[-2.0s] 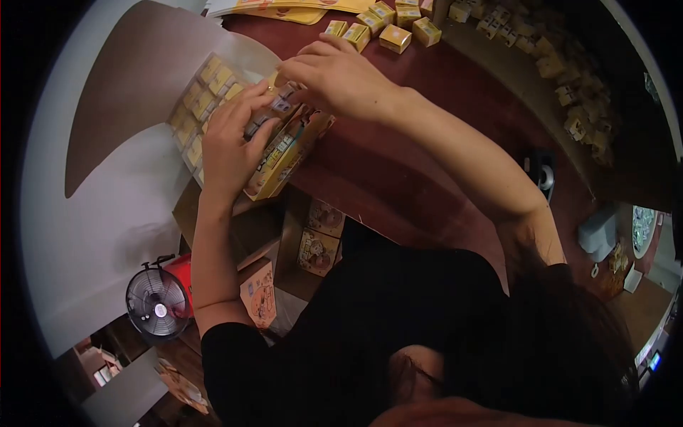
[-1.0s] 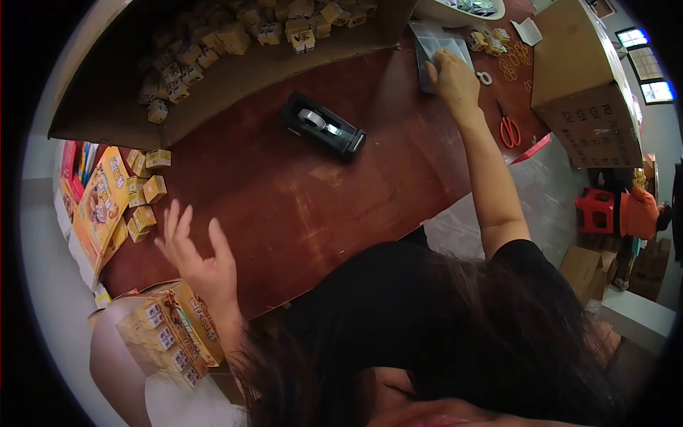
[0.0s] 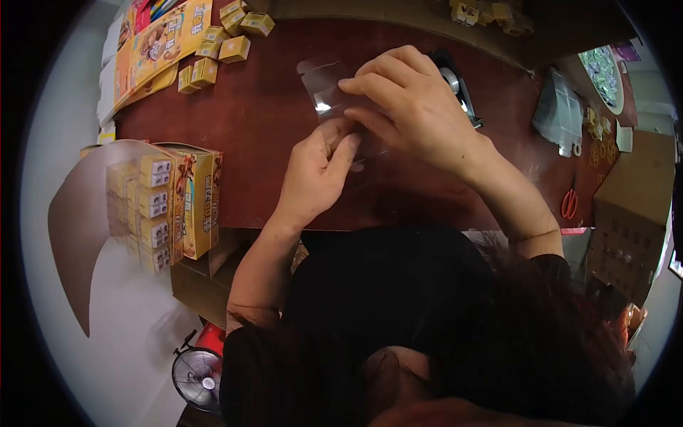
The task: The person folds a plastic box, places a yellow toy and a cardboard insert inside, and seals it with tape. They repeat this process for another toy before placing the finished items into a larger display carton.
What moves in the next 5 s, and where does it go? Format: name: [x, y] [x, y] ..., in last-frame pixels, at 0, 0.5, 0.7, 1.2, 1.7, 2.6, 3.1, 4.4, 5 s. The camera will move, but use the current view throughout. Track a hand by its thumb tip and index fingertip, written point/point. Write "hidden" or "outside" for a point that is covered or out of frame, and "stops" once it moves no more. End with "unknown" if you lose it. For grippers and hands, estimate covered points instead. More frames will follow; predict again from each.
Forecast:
clear plastic folding box: [336, 105] [281, 139] [273, 150] [305, 155] [313, 144] [322, 143] [315, 138] [332, 199] [324, 202]
stack of flat clear plastic boxes: [558, 110] [558, 110] [558, 110] [558, 110] [556, 111] [551, 96] [576, 87] [544, 99] [544, 99]
left hand: [356, 134]/[367, 122] [255, 124]/[308, 121] [252, 123]/[330, 124] [289, 142]/[325, 123] [278, 132]/[320, 120] [290, 131]/[331, 118] [286, 128]/[325, 116] [325, 198]/[322, 183] [323, 208]/[317, 202]
right hand: [367, 111]/[345, 78] [304, 104]/[289, 75] [295, 145]/[280, 100] [342, 144]/[342, 125] [569, 116]/[584, 127] [562, 84]/[551, 88] [571, 107]/[597, 95] [347, 203]/[339, 186] [331, 207]/[317, 191]

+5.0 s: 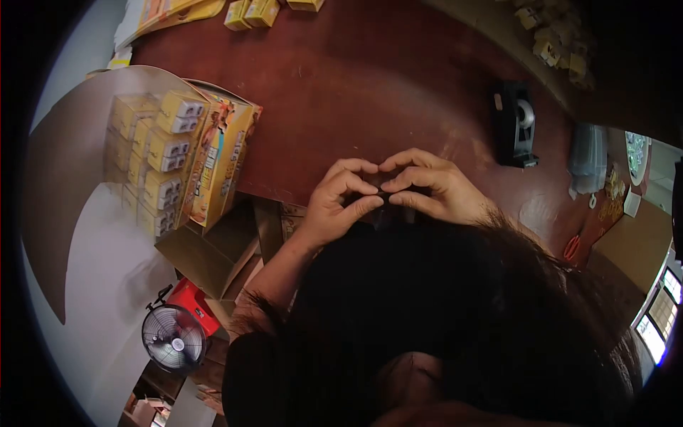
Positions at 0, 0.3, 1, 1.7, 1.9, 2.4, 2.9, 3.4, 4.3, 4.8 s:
clear plastic folding box: [384, 197] [353, 150] [323, 126] [327, 109] [316, 113] [334, 109] [375, 116] [369, 110] [343, 94] [387, 124]
small yellow cardboard insert: [305, 4] [305, 4] [369, 93] [372, 57] [363, 64] [373, 85] [387, 81] [392, 88] [334, 110] [373, 138]
left hand: [378, 203]/[373, 195] [329, 147]/[324, 141] [349, 148]/[288, 118] [348, 142]/[284, 105] [342, 140]/[277, 106] [335, 134]/[290, 98] [379, 130]/[349, 72] [377, 132]/[355, 79] [340, 90]/[335, 70] [381, 124]/[374, 93]
right hand: [394, 205]/[381, 185] [319, 27]/outside [377, 110]/[379, 65] [380, 83]/[398, 39] [374, 90]/[395, 44] [394, 96]/[392, 58] [419, 96]/[402, 49] [414, 109]/[411, 64] [535, 31]/[555, 30] [512, 91]/[506, 50]

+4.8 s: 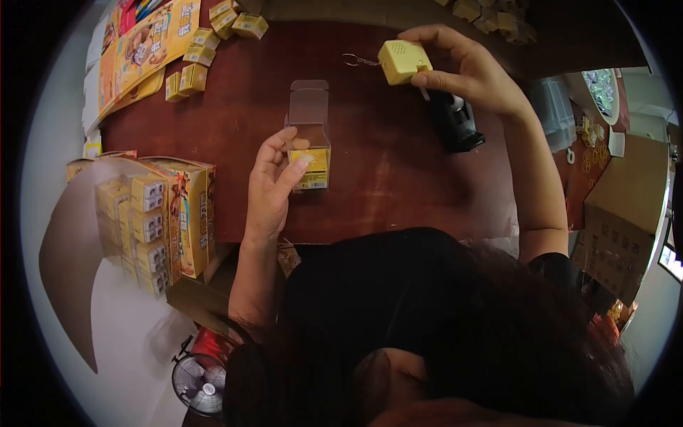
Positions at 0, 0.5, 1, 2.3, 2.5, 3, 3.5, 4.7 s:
clear plastic folding box: [309, 156] [306, 191] [303, 190] [326, 195] [325, 190] [320, 185] [361, 223] [379, 155]
small yellow cardboard insert: [309, 169] [299, 205] [297, 203] [319, 205] [321, 200] [322, 213] [363, 242] [385, 174]
yellow keychain toy: [404, 61] [368, 136] [371, 139] [319, 160] [321, 157] [318, 175] [360, 215] [375, 147]
left hand: [301, 159]/[293, 130] [301, 197]/[289, 165] [301, 197]/[289, 166] [317, 205]/[312, 162] [314, 199]/[309, 156] [316, 203]/[295, 137] [358, 224]/[349, 198] [373, 166]/[364, 152]
right hand: [416, 81]/[401, 40] [387, 146]/[357, 109] [381, 158]/[365, 138] [363, 157]/[312, 147] [364, 150]/[320, 141] [378, 178]/[352, 130] [375, 223]/[367, 198] [474, 164]/[487, 135]

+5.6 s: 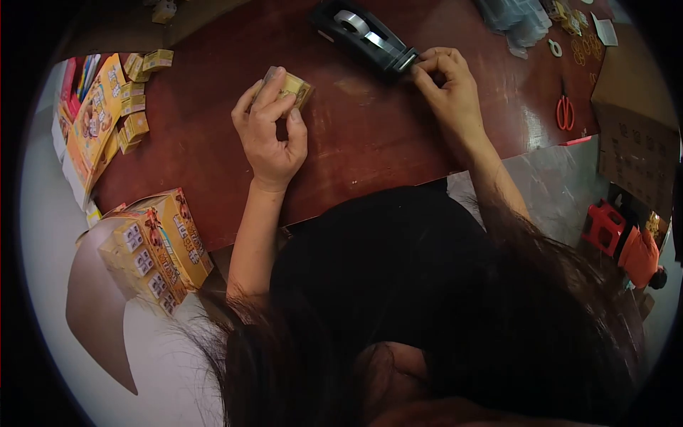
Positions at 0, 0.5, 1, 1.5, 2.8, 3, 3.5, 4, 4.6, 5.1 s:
clear plastic folding box: [286, 91] [285, 92] [283, 88] [260, 98] [116, 253] [94, 258] [112, 245] [117, 239] stops
small yellow cardboard insert: [300, 94] [294, 95] [288, 97] [282, 98] [103, 251] hidden hidden hidden hidden hidden
yellow keychain toy: [284, 85] [285, 91] [283, 86] [246, 98] [119, 258] [94, 258] [111, 244] [117, 239] stops
left hand: [295, 107]/[292, 98] [295, 108]/[276, 101] [307, 99]/[286, 95] [252, 97]/[213, 89] [115, 258]/[100, 250] [84, 287]/[86, 271] [94, 251]/[103, 253] [109, 260]/[99, 249] [267, 78]/[270, 75] [287, 67]/[280, 24]
right hand: [415, 71]/[418, 70] [305, 103]/[300, 57] [380, 63]/[395, 37] [409, 69]/[407, 68] [125, 235]/[91, 259] [104, 247]/[81, 252] [119, 250]/[103, 231] outside outside [318, 99]/[310, 82]

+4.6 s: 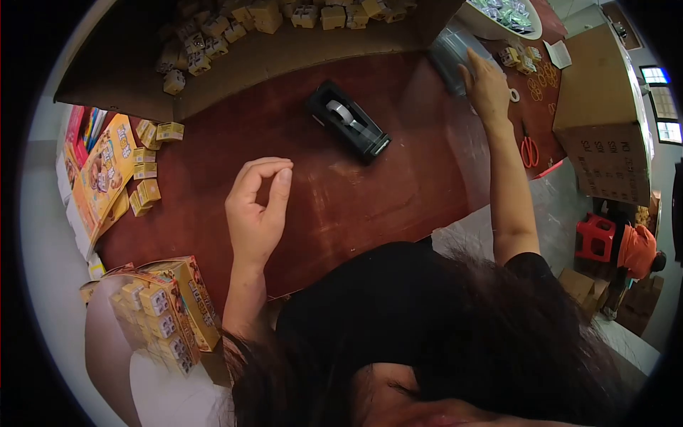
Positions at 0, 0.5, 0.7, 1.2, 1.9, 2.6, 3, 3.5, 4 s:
clear plastic folding box: hidden [288, 136] [280, 176] [269, 232] [284, 248] [292, 261] [287, 264] [302, 265] [244, 230]
left hand: [284, 169]/[285, 166] [304, 166]/[290, 122] [263, 188]/[279, 153] [260, 238]/[269, 209] [288, 254]/[264, 224] [288, 259]/[281, 248] [285, 265]/[276, 255] [287, 269]/[277, 264] [234, 254]/[216, 224]
right hand: [465, 61]/[467, 57] [326, 189]/[321, 177] [291, 157]/[263, 129] [285, 226]/[277, 210] [294, 248]/[271, 221] [297, 268]/[287, 253] [295, 265]/[287, 253] [313, 52]/[308, 19] [330, 37]/[327, 21]

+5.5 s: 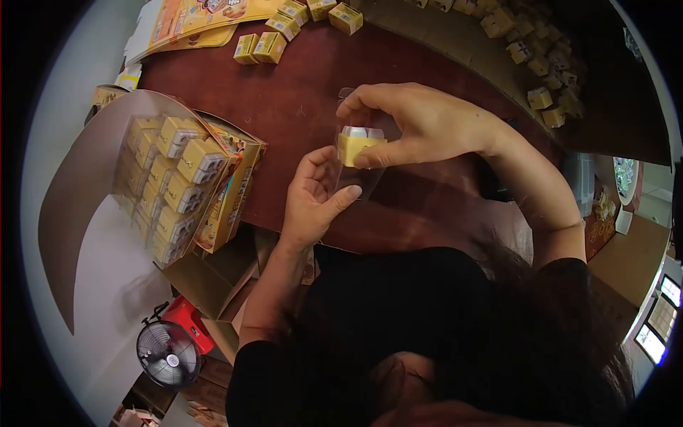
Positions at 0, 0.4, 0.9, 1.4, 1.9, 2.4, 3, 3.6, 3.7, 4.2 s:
clear plastic folding box: [357, 171] [328, 155] [300, 66] [291, 90] [296, 131] [330, 163] [344, 186] [340, 191] [340, 189] [343, 198]
yellow keychain toy: [361, 147] [384, 6] [346, 28] [332, 32] [312, 37] [368, 99] hidden hidden hidden [400, 149]
small yellow cardboard insert: [345, 18] [345, 18] [345, 18] [345, 18] [297, 48] [355, 122] [362, 143] [352, 125] [350, 144] [375, 169]
left hand: [358, 188]/[338, 148] [324, 170]/[314, 137] [285, 67]/[298, 53] [281, 95]/[291, 81] [289, 139]/[290, 121] [320, 167]/[316, 136] [333, 199]/[327, 157] [335, 205]/[322, 160] [332, 199]/[319, 155] [334, 205]/[325, 154]
right hand: [366, 160]/[351, 122] [367, 0]/[373, 5] [336, 28]/[356, 22] [331, 50]/[306, 19] [316, 56]/[290, 31] [401, 101]/[368, 67] [418, 139]/[379, 109] [404, 154]/[350, 134] [392, 164]/[335, 147] [409, 152]/[361, 138]

